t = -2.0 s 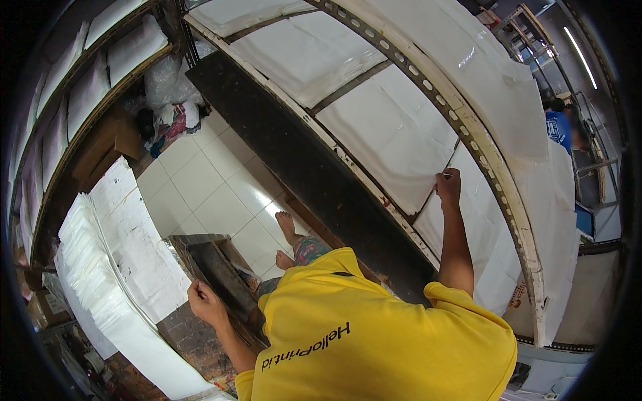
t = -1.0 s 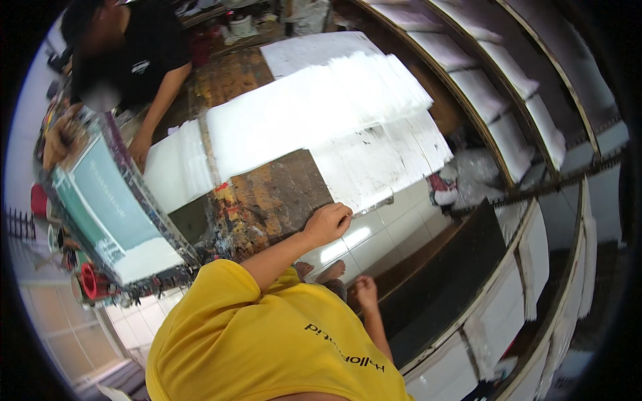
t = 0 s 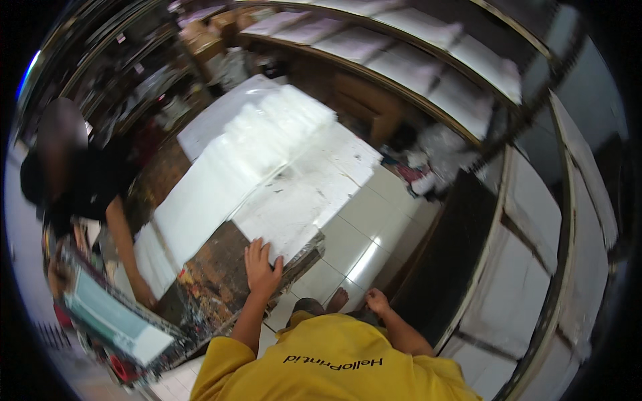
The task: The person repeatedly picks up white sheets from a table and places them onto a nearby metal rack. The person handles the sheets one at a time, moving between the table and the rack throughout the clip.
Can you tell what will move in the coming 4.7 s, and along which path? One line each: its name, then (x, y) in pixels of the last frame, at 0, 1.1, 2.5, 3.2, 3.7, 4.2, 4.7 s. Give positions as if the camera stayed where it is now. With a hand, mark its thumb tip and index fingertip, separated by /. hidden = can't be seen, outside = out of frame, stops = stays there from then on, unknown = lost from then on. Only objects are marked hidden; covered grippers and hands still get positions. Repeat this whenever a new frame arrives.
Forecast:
translucent white printed sheet: hidden hidden hidden (140, 262) (197, 237) (206, 239) (311, 254)
left hand: (278, 259)/(267, 245) (275, 259)/(265, 245) (280, 257)/(268, 240) (285, 255)/(275, 242) (253, 236)/(241, 237) (258, 238)/(253, 238) (351, 299)/(344, 296)
right hand: (366, 294)/(367, 294) (365, 303)/(368, 306) (364, 308)/(368, 307) (377, 299)/(380, 297) (373, 292)/(376, 291) (363, 282)/(364, 283) (362, 265)/(366, 259)

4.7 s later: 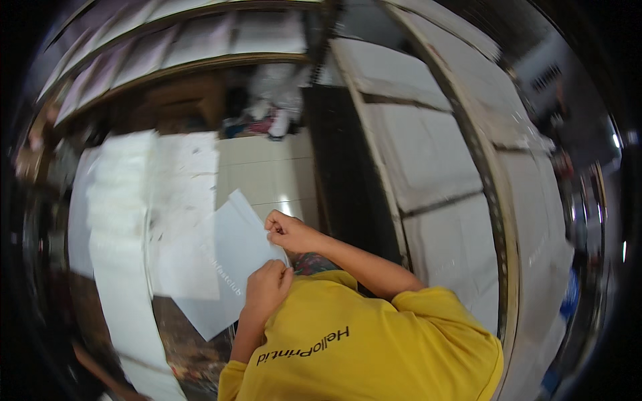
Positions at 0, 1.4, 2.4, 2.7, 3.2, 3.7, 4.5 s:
translucent white printed sheet: (223, 266) (439, 166) (438, 148) stops
left hand: (289, 270)/(282, 272) (209, 272)/(190, 261) (204, 268)/(188, 257) (203, 267)/(187, 256) (207, 268)/(191, 257) (212, 267)/(199, 257) (219, 269)/(211, 263)
right hand: (271, 235)/(271, 227) (481, 180)/(482, 181) (425, 170)/(424, 164) (381, 195)/(381, 188) (309, 226)/(307, 218) (403, 130)/(405, 121) (396, 137)/(410, 131)

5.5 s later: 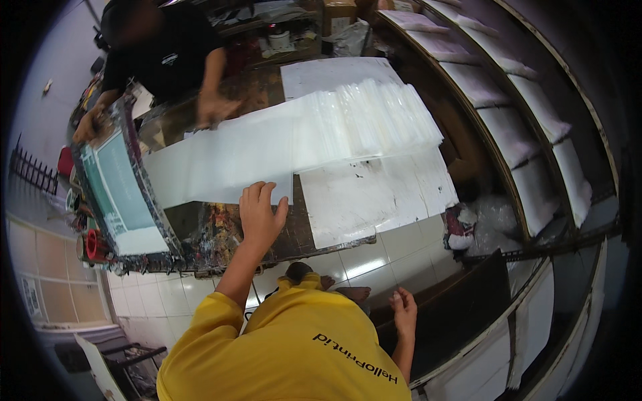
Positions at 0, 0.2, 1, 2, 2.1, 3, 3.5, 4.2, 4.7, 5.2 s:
translucent white printed sheet: (241, 168) (244, 173) (400, 238) (474, 361) (471, 359) (463, 371) stops
translucent white printed sheet: hidden hidden hidden hidden hidden hidden (200, 164) (255, 178) (308, 167) (461, 164)
left hand: (286, 201)/(276, 188) (302, 204)/(289, 193) (383, 299)/(388, 296) (387, 225)/(396, 214) (388, 224)/(396, 213) (394, 223)/(402, 214) (369, 222)/(370, 212) (286, 197)/(276, 187) (332, 189)/(333, 181) (466, 239)/(469, 223)
right hand: (396, 294)/(398, 289) (389, 297)/(391, 290) (410, 288)/(420, 285) outside outside (483, 380)/(484, 380) (441, 256)/(439, 259) (442, 258)/(442, 259) (444, 227)/(442, 227) (474, 215)/(469, 210)

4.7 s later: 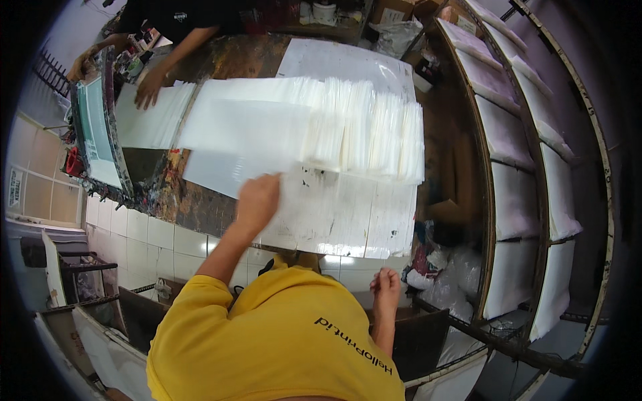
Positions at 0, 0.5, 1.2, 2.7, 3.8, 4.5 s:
translucent white printed sheet: (239, 160) (396, 233) (464, 375) (426, 396) hidden hidden
translucent white printed sheet: hidden hidden hidden hidden (149, 118) (208, 139)
left hand: (272, 187)/(277, 179) (389, 301)/(404, 286) (381, 229)/(384, 223) (382, 229)/(376, 224) (257, 223)/(257, 218) (236, 169)/(232, 162)
right hand: (384, 272)/(383, 271) (416, 279)/(416, 270) outside outside (374, 285)/(373, 283) (364, 307)/(362, 308)

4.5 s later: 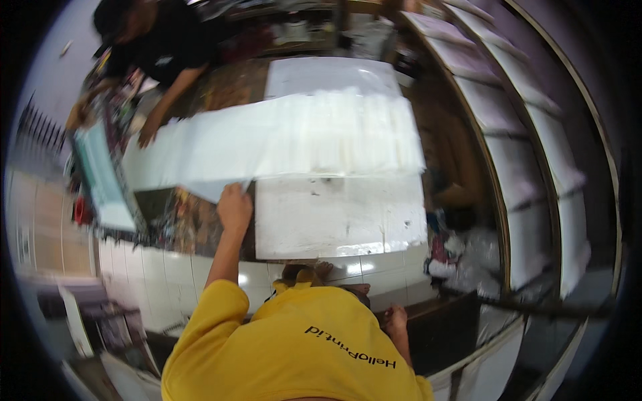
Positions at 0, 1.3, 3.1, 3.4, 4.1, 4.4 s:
translucent white printed sheet: (213, 168) (494, 352) hidden hidden hidden hidden
translucent white printed sheet: hidden hidden hidden (244, 147) (244, 142) (373, 149)
left hand: (244, 193)/(239, 187) (508, 347)/(515, 348) (466, 268)/(463, 270) (427, 224)/(424, 221) (250, 170)/(245, 168) (366, 172)/(366, 165)
right hand: (393, 304)/(391, 306) (468, 329)/(474, 323) (494, 371)/(495, 370) (504, 281)/(504, 278) (451, 207)/(452, 194) (424, 188)/(424, 162)

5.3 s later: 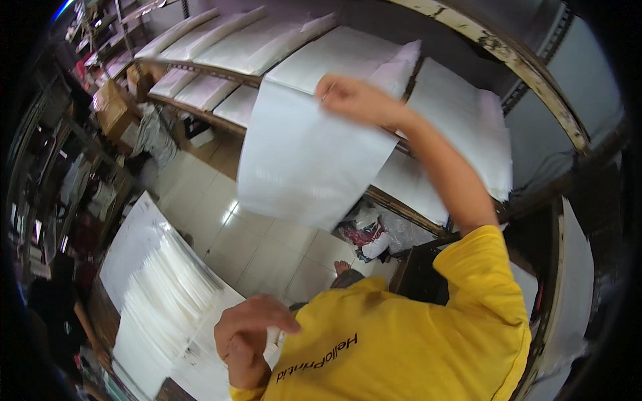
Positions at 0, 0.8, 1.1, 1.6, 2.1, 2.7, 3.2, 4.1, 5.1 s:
translucent white printed sheet: (306, 155) (454, 120) (454, 125) (455, 123) hidden hidden (463, 126) hidden hidden
translucent white printed sheet: hidden hidden hidden hidden (138, 398) (141, 388) (159, 346) (445, 127) (455, 138)
left hand: (243, 341)/(285, 315) (542, 169)/(526, 166) (508, 178)/(503, 172) (313, 239)/(324, 225) (217, 332)/(211, 320) (175, 391)/(177, 392) (216, 326)/(211, 317) (287, 261)/(281, 248) (333, 245)/(331, 235)
right hand: (328, 106)/(324, 99) (496, 100)/(497, 102) (506, 107)/(507, 107) (505, 111)/(506, 107) (442, 59)/(439, 54) (250, 229)/(243, 219) (205, 319)/(196, 304) (510, 132)/(509, 126) (513, 147)/(512, 142)

